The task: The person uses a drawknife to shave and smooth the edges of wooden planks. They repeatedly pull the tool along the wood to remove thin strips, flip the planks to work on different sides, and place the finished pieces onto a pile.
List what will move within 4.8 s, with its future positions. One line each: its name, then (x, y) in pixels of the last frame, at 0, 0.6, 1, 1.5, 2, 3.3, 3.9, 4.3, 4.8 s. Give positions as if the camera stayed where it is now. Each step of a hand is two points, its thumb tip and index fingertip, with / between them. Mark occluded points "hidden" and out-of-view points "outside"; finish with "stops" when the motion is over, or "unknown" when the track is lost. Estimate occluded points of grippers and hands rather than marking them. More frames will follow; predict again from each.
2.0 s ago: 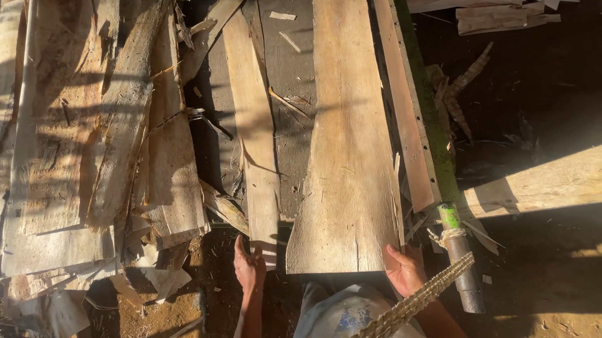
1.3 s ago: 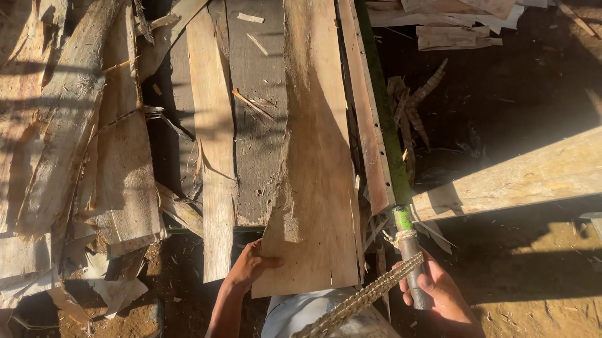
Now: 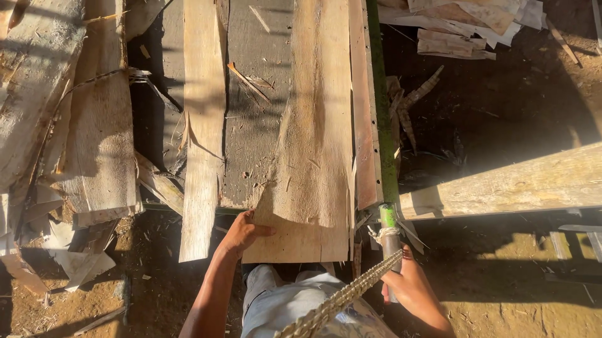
wide wood veneer sheet: (315, 127) (316, 112) (316, 121) (293, 114) (285, 104) (290, 127) (294, 134) (314, 138) (318, 142)
green lever blade with metal handle: (374, 127) (379, 127) (361, 144) (369, 136) (367, 120) (372, 130) (367, 127) (369, 134) (378, 132)
left hand: (274, 232)/(272, 217) (280, 189)/(271, 178) (280, 189)/(267, 177) (250, 200)/(218, 178) (309, 198)/(294, 168) (274, 210)/(261, 177) (281, 226)/(270, 187) (291, 230)/(282, 195) (300, 247)/(289, 209)
right hand: (380, 270)/(385, 250) (384, 266)/(397, 254) (350, 259)/(359, 251) (373, 262)/(381, 248) (376, 258)/(380, 248) (376, 261)/(383, 250) (373, 263)/(378, 251) (373, 265)/(378, 260) (382, 265)/(390, 251)

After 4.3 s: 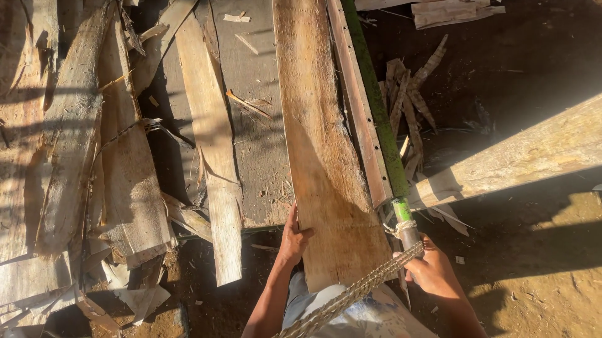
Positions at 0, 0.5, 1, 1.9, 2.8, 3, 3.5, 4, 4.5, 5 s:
wide wood veneer sheet: (322, 141) (327, 143) (334, 133) (326, 134) (316, 136) (312, 140) (275, 156) (256, 149) (176, 203) (187, 193)
left hand: (314, 232)/(300, 199) (325, 246)/(309, 212) (332, 230)/(317, 201) (328, 218)/(312, 191) (312, 207)/(294, 184) (302, 212)/(287, 187) (243, 264)/(231, 230) (249, 218)/(264, 218) (156, 268)/(154, 267) (199, 203)/(202, 203)
right hand: (398, 254)/(403, 249) (405, 253)/(412, 238) (410, 251)/(417, 232) (393, 253)/(404, 244) (390, 253)/(398, 241) (393, 252)/(401, 240) (409, 247)/(411, 236) (414, 242)/(416, 235) (408, 244)/(411, 241) (405, 245)/(413, 241)

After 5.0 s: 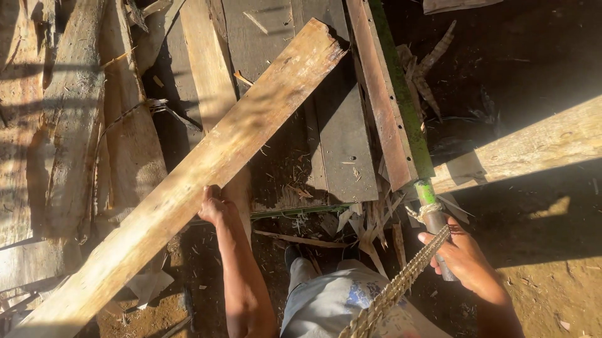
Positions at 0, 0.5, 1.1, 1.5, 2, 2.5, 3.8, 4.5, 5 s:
wide wood veneer sheet: (193, 178) (157, 137) (201, 136) (200, 145) (196, 152) (195, 160) (199, 175) (195, 154) (202, 145)
green lever blade with metal handle: (395, 108) (402, 116) (410, 110) (380, 119) (394, 115) (415, 117) (415, 117) (399, 112) (392, 119)
left hand: (205, 188)/(209, 189) (134, 166)/(141, 166) (244, 150)/(226, 160) (242, 162)/(229, 167) (235, 166)/(223, 168) (229, 182)/(206, 189) (222, 196)/(230, 195) (227, 152)/(229, 164) (226, 165)/(233, 160)
right hand: (422, 233)/(429, 229) (424, 240)/(431, 230) (431, 241)/(442, 222) (398, 240)/(409, 227) (422, 238)/(419, 233) (422, 243)/(417, 223) (358, 182)/(364, 161) (420, 243)/(432, 214) (413, 238)/(421, 215)

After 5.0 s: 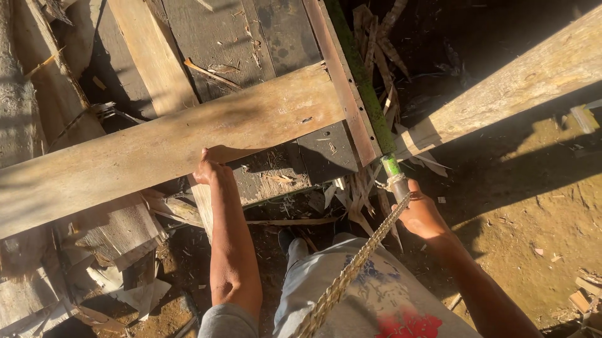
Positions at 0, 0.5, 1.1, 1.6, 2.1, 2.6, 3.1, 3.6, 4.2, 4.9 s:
wide wood veneer sheet: (165, 150) (165, 149) (140, 166) (169, 142) (270, 75) (294, 88) (298, 89) (308, 81) (312, 87) (301, 95)
green lever blade with metal handle: (357, 94) (350, 96) (359, 85) (383, 75) (383, 75) (383, 75) (374, 81) (376, 80) (369, 94) (355, 97)
left hand: (195, 167)/(203, 160) (205, 157)/(204, 157) (190, 169)/(182, 174) (213, 179)/(205, 176) (283, 159)/(279, 161) (311, 192)/(296, 172) (316, 204)/(301, 176) (318, 184)/(302, 164) (317, 172)/(298, 153) (312, 171)/(294, 155)
right hand: (396, 210)/(401, 186) (384, 210)/(395, 187) (417, 204)/(403, 192) (357, 189)/(355, 181) (348, 195)/(344, 196) (403, 202)/(386, 203) (418, 222)/(411, 199) (419, 222)/(415, 195) (401, 220)/(408, 197) (385, 216)/(389, 202)

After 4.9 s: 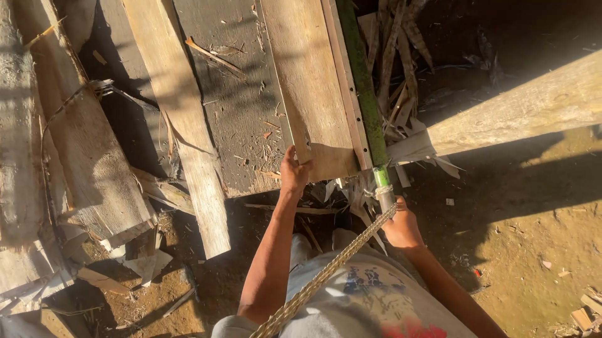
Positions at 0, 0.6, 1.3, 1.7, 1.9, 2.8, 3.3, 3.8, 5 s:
wide wood veneer sheet: (309, 84) (299, 114) (299, 114) (269, 77) (270, 77) (213, 112) outside hidden hidden
narrow wood veneer strip: (183, 113) (183, 113) (183, 113) (183, 113) (183, 113) (183, 113) (183, 113) (167, 87) (221, 100)
green lever blade with metal handle: (361, 94) (381, 93) (356, 31) stops
left hand: (311, 164)/(295, 146) (293, 209)/(293, 195) (299, 199)/(299, 196) (277, 163)/(274, 164) (281, 150)/(280, 150) (219, 157)/(206, 142) outside (182, 240)/(176, 233) (194, 237)/(204, 204)
right hand: (380, 219)/(387, 205) (420, 221)/(409, 201) (350, 212)/(348, 212) (370, 220)/(365, 216) (361, 214)/(355, 209) (330, 217)/(326, 205) (91, 293)/(84, 260) (203, 250)/(203, 246) (245, 192)/(237, 176)

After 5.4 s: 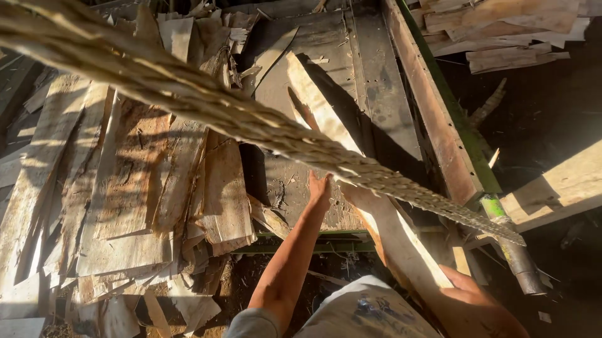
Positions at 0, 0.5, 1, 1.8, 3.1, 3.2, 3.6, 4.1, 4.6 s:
narrow wood veneer strip: (362, 178) (345, 154) (375, 134) (373, 139) (390, 148) (389, 148) (394, 154) (376, 150) (384, 151)
green lever blade with metal handle: (447, 122) (447, 122) (447, 122) (435, 130) (434, 136) (433, 135) (431, 152) (429, 146) (435, 140)
left hand: (342, 170)/(324, 167) (367, 164)/(364, 160) (367, 119)/(368, 116) (378, 225)/(367, 202) (392, 228)/(382, 202) (392, 225)/(381, 200) (392, 221)/(384, 196) (371, 216)/(365, 193) (386, 201)/(400, 203)
right hand: (443, 286)/(431, 267) (444, 286)/(437, 259) (410, 248)/(428, 235) (492, 238)/(467, 238) (457, 254)/(463, 232) (458, 254)/(466, 234) (449, 268)/(454, 253) (448, 261)/(455, 248) (454, 258)/(461, 247)

